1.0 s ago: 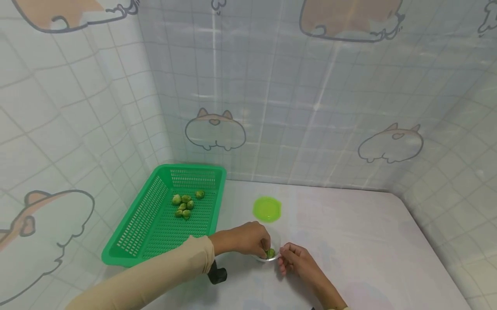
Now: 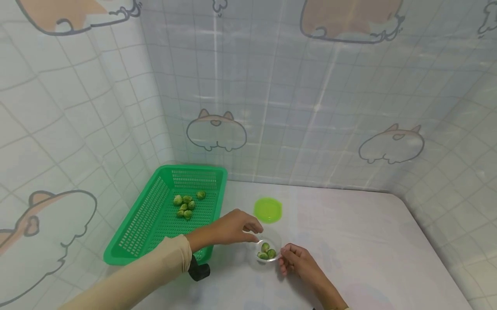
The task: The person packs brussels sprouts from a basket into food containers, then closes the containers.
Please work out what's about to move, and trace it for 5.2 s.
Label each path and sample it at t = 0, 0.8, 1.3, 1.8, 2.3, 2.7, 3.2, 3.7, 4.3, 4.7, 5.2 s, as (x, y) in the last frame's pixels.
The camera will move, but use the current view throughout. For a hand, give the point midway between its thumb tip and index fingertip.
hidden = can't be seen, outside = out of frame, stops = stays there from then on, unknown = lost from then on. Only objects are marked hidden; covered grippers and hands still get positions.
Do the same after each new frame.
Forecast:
left hand: (254, 241) (240, 227) (229, 219) (214, 210) (201, 206) (193, 207) (184, 210) stops

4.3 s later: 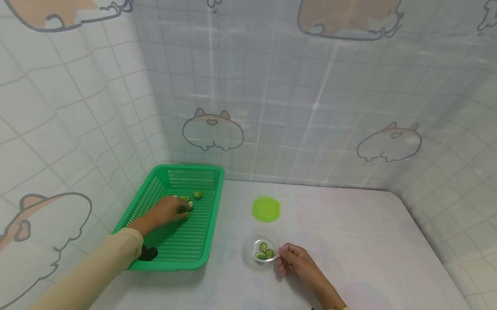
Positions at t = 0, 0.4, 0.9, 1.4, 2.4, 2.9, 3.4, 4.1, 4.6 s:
brussels sprout: (186, 214) (186, 213) (187, 212) (188, 210) (194, 207) (200, 204) (211, 208) (233, 221) (245, 230)
left hand: (181, 215) (180, 215) (180, 215) (181, 212) (187, 210) (193, 208) (203, 211) (227, 224) (240, 234)

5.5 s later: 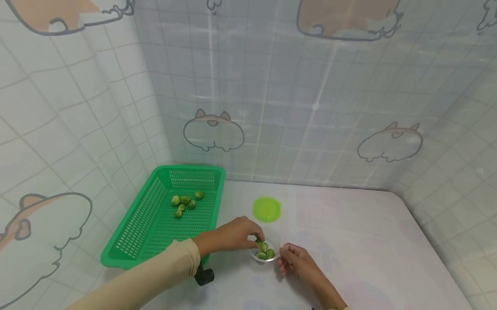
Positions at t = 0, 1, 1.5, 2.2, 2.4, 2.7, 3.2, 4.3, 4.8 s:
left hand: (255, 249) (253, 255) (254, 248) (245, 236) (240, 233) (232, 227) (219, 219) (186, 207) (177, 204)

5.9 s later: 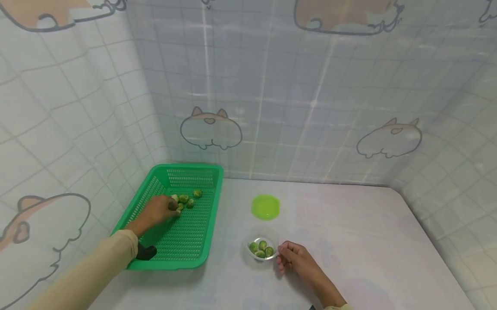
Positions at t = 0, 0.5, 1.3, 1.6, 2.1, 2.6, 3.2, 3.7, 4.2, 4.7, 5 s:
brussels sprout: (177, 212) (177, 211) (180, 208) (182, 205) (189, 204) (198, 204) (207, 206) (220, 210) (231, 215) (243, 223) (252, 228)
left hand: (169, 214) (170, 213) (172, 208) (175, 206) (181, 204) (190, 206) (200, 208) (213, 212) (224, 217) (236, 226) (245, 231)

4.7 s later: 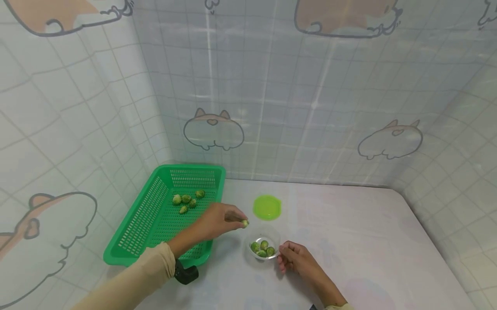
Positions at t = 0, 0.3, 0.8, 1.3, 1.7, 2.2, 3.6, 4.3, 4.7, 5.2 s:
brussels sprout: (245, 223) (253, 228) (265, 236) (272, 239) stops
left hand: (238, 225) (247, 230) (260, 239) (267, 243) (269, 247) (268, 245) (247, 219) (225, 208) (212, 201) (194, 199)

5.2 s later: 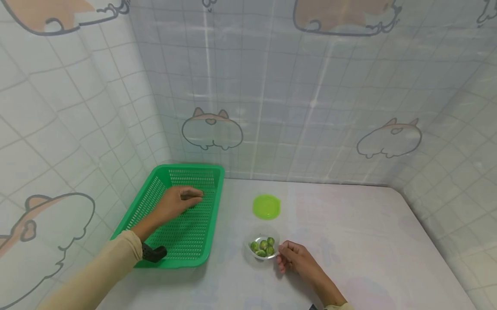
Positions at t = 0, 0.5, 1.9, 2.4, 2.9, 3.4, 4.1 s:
brussels sprout: (182, 209) (182, 209) (184, 208) (184, 208) (184, 204) (188, 201) (194, 199)
left hand: (193, 199) (184, 201) (177, 209) (178, 208) (177, 205) (180, 202) (188, 201)

